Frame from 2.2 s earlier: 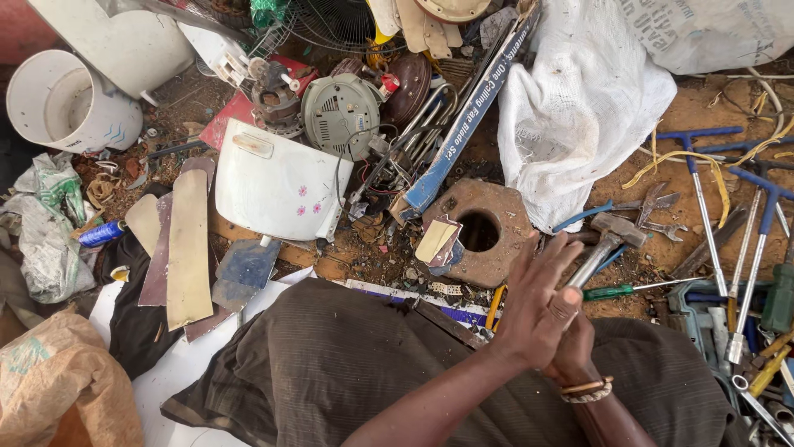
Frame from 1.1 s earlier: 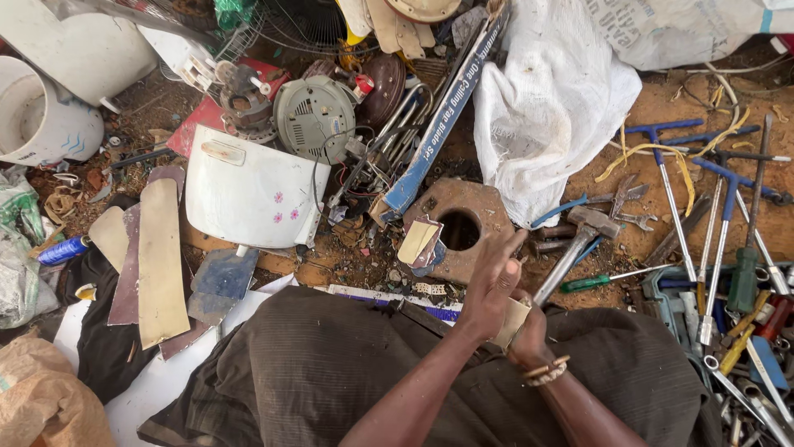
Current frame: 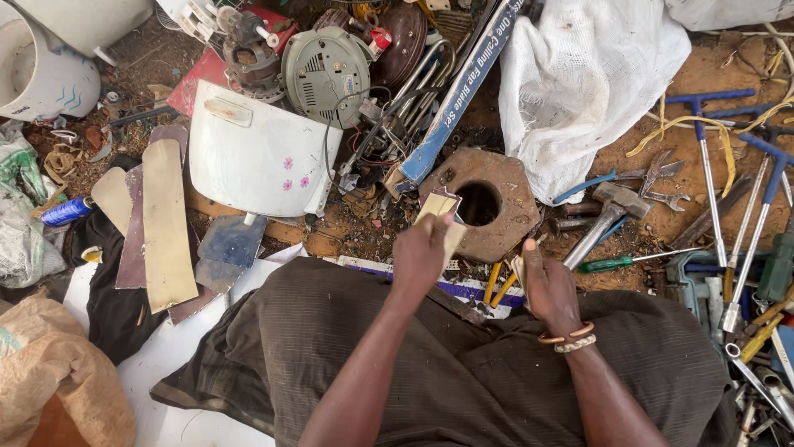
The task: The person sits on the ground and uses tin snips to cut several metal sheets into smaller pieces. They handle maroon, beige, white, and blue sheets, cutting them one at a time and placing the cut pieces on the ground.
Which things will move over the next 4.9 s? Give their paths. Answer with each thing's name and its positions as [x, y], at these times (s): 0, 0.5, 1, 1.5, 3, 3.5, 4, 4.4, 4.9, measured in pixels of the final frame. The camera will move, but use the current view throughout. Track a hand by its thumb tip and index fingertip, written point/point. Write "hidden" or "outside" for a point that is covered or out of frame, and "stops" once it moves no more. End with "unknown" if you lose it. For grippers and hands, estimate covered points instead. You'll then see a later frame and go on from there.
beige metal piece: [519, 271] [500, 256] [435, 213] [435, 213] hidden hidden hidden hidden hidden
stack of small cut metal pieces: [442, 219] [442, 219] [442, 219] [442, 219] outside hidden hidden hidden hidden
blue metal sheet: [228, 252] [228, 252] [228, 252] [228, 252] [228, 252] [228, 252] [228, 252] [238, 236] [203, 272]
left hand: [447, 219]/[447, 232] [461, 224]/[441, 208] [240, 360]/[241, 342] [238, 370]/[225, 363] outside [233, 293]/[227, 288] [191, 309]/[185, 309] [280, 265]/[247, 235] [200, 278]/[197, 293]
right hand: [532, 255]/[529, 278] [511, 258]/[508, 249] [490, 274]/[492, 259] [500, 263]/[505, 246] [537, 246]/[538, 246] [537, 249]/[539, 245] [553, 247]/[554, 247] [545, 255]/[548, 254] [544, 252]/[549, 253]

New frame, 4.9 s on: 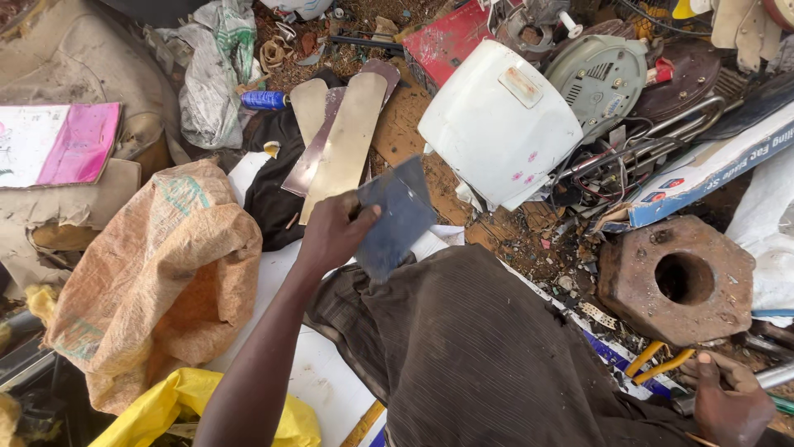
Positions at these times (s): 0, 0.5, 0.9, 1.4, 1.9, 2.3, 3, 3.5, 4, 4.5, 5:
long white fan blade: hidden hidden hidden hidden hidden [685, 6] [716, 12] [752, 184] [649, 226] [581, 140] outside
left hand: [375, 218]/[361, 229] outside [524, 296]/[523, 286] [554, 374]/[549, 333] [598, 237]/[597, 226] [672, 50]/[659, 46] outside [676, 321]/[711, 297] [589, 221]/[615, 222] [680, 271]/[686, 295] [783, 421]/[688, 386]
right hand: [705, 356]/[703, 358] [696, 339]/[696, 341] [694, 354]/[693, 355] [681, 351]/[686, 343] [672, 344]/[668, 336] [662, 348]/[657, 340] [637, 351]/[630, 345] [731, 351]/[678, 307] [683, 377]/[672, 330] [640, 358]/[615, 337] [663, 394]/[645, 363]

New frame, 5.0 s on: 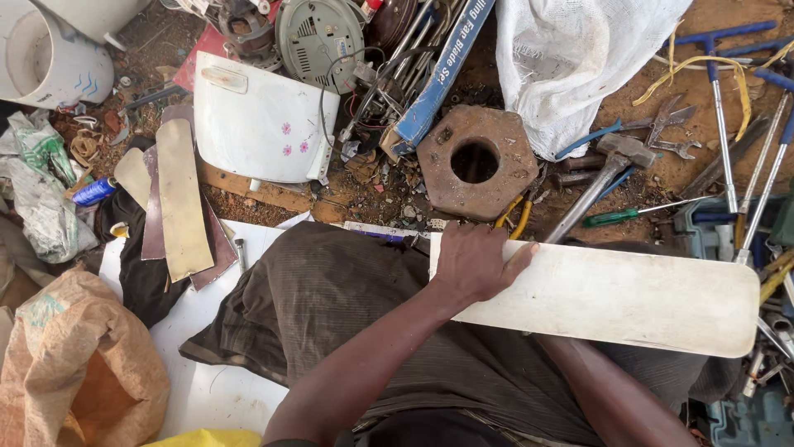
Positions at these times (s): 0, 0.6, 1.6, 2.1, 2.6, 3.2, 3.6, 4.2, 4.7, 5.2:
long white fan blade: [595, 296] [629, 294] [652, 174] [429, 156] [404, 193] [379, 144] [473, 176] [645, 157] [556, 131] [423, 184]
left hand: [541, 237]/[498, 246] [560, 252]/[536, 193] [534, 207]/[530, 165] [448, 189]/[451, 216] [399, 199]/[402, 209] [404, 145]/[440, 130] [481, 140]/[502, 169] [667, 236]/[637, 137] [519, 190]/[507, 155] [426, 188]/[418, 182]
right hand: [508, 260]/[498, 242] [545, 239]/[532, 220] [552, 168]/[562, 150] [525, 166]/[562, 144] [533, 170]/[560, 158] [535, 208]/[535, 189] [583, 176]/[557, 169] [585, 190]/[553, 169] [530, 171]/[544, 161] [558, 189]/[563, 198]

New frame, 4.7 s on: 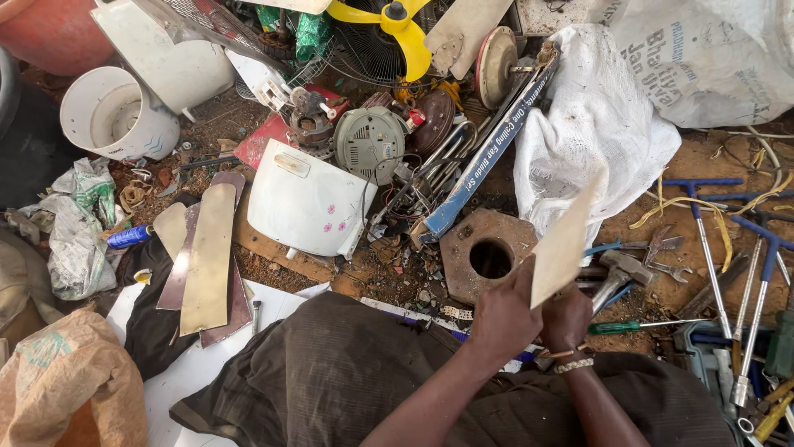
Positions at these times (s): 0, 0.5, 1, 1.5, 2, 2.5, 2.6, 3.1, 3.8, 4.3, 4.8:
long white fan blade: [564, 242] [436, 272] [616, 329] [194, 261] [224, 271] stops
white blade end with bracket: hidden hidden hidden [575, 295] [512, 318] [486, 370] [482, 369] [537, 332] [541, 323] [502, 343] [489, 332]
left hand: [535, 293]/[525, 260] [444, 277]/[435, 271] [538, 311]/[530, 277] [166, 274]/[129, 261] [487, 317]/[482, 304] [461, 308]/[500, 325] [454, 311]/[497, 329] [515, 299]/[534, 321] [551, 311]/[526, 282] [503, 309]/[475, 320] [465, 317]/[480, 309]
right hand: [541, 275]/[553, 267] [565, 294]/[569, 303] [558, 290]/[576, 284] [590, 300]/[590, 288] [522, 324]/[527, 296] [484, 368]/[479, 322] [478, 371]/[475, 329] [518, 340]/[535, 323] [501, 352]/[510, 331] [486, 379]/[487, 336] [496, 349]/[487, 327]

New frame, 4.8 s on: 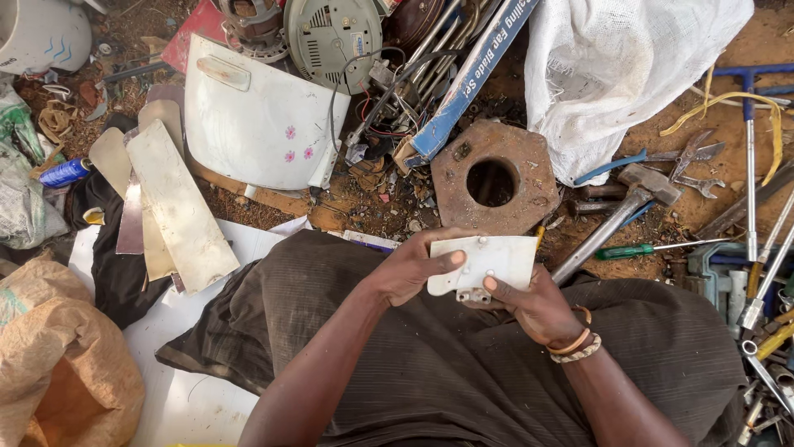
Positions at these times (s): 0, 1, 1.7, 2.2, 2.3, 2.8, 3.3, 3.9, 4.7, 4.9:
white blade end with bracket: [486, 266] [551, 238] [495, 256] [561, 233] [562, 235] [523, 259] [507, 283] [507, 236] [475, 260] [485, 265]
left hand: [460, 254]/[476, 240] [563, 242]/[535, 192] [475, 226]/[479, 245] [461, 201]/[449, 200] [459, 186]/[444, 178] [536, 215]/[508, 240] [547, 231]/[508, 253] [498, 216]/[488, 208] [470, 255]/[469, 240] [483, 257]/[482, 248]
right hand: [494, 283]/[483, 256] [525, 260]/[523, 265] [496, 276]/[487, 246] [556, 237]/[544, 220] [599, 231]/[557, 214] [550, 242]/[522, 249] [539, 249]/[514, 260] [533, 233]/[527, 239] [498, 260]/[482, 249] [489, 275]/[475, 252]

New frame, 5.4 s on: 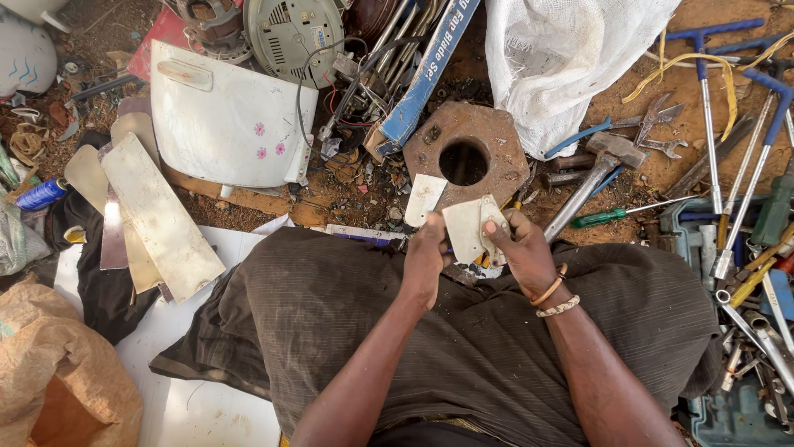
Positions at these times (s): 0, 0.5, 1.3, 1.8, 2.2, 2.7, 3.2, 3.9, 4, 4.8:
white blade end with bracket: [473, 230] [481, 241] [505, 275] [468, 240] [475, 265] [451, 268] [454, 269] [467, 249] [484, 237] [470, 245]
left hand: [433, 218]/[456, 219] [475, 195]/[460, 226] [552, 228]/[524, 244] [471, 180]/[488, 197] [490, 210]/[496, 240] [476, 197]/[478, 233] [458, 262]/[491, 226] [486, 261]/[476, 241] [495, 225]/[482, 206] [516, 227]/[515, 242]
right hand: [487, 226]/[485, 227] [487, 226]/[488, 232] [538, 240]/[511, 240] [468, 271]/[490, 215] [467, 287]/[471, 268] [455, 301]/[452, 266] [460, 305]/[451, 292] [460, 284]/[463, 267] [477, 256]/[482, 243] [465, 285]/[463, 268]

